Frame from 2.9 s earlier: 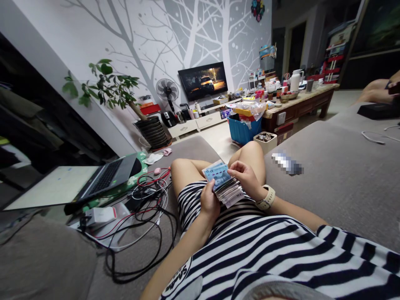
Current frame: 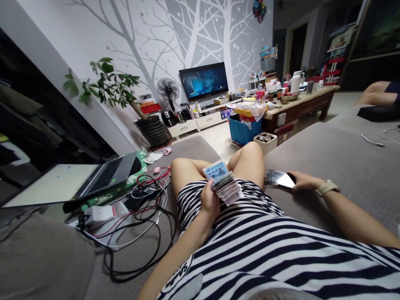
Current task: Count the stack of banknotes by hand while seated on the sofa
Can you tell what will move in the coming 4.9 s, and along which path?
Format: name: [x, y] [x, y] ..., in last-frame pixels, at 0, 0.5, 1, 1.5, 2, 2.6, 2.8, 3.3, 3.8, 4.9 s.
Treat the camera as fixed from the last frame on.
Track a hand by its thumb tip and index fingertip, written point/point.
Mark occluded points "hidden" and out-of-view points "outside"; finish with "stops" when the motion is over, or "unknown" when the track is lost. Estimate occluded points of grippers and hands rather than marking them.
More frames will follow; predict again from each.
smartphone: [280, 178] [348, 128] [348, 128] [348, 128] hidden hidden hidden hidden hidden hidden
right hand: [293, 188]/[285, 174] [307, 152]/[324, 142] [242, 159]/[240, 154] [229, 176]/[234, 173] [229, 174]/[234, 177] [229, 174]/[237, 179] [229, 174]/[236, 179] [229, 176]/[231, 178] [230, 174]/[230, 179] [231, 173]/[231, 177]

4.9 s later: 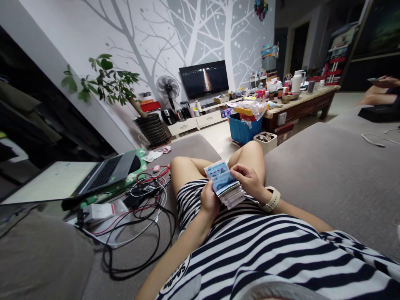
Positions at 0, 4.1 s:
right hand: [232, 172]/[232, 176] [301, 168]/[304, 164]

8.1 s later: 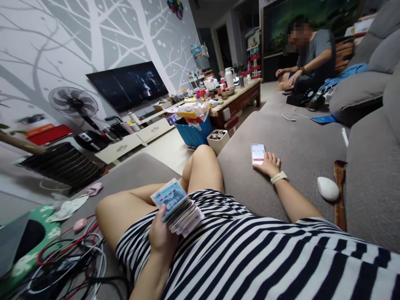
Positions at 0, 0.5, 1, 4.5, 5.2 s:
smartphone: [258, 154] [253, 155] [253, 158] [267, 124] [267, 124]
right hand: [254, 163]/[264, 151] [254, 168]/[258, 151] [255, 160]/[261, 149] [230, 193]/[228, 185] [246, 150]/[250, 142]

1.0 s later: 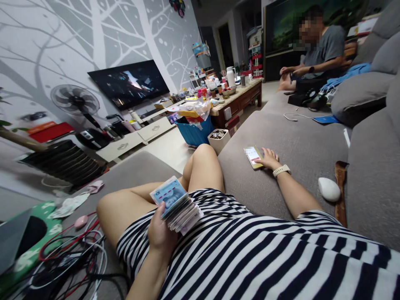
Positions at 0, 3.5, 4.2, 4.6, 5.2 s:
stack of banknotes: hidden hidden [180, 201] [175, 206] [167, 213]
smartphone: [254, 157] [268, 124] stops
right hand: [256, 160]/[262, 148] [230, 192]/[228, 184] [247, 149]/[251, 141] [206, 181]/[205, 180] [162, 197]/[175, 195]

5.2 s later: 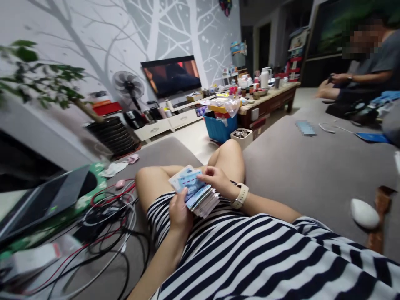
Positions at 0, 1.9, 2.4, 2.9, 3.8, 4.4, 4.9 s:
stack of banknotes: [196, 192] [204, 193] [202, 194] [195, 192] [201, 194] [196, 195] [197, 195]
left hand: [188, 186]/[190, 185] [189, 190]/[195, 193] [188, 189]/[194, 192] unknown

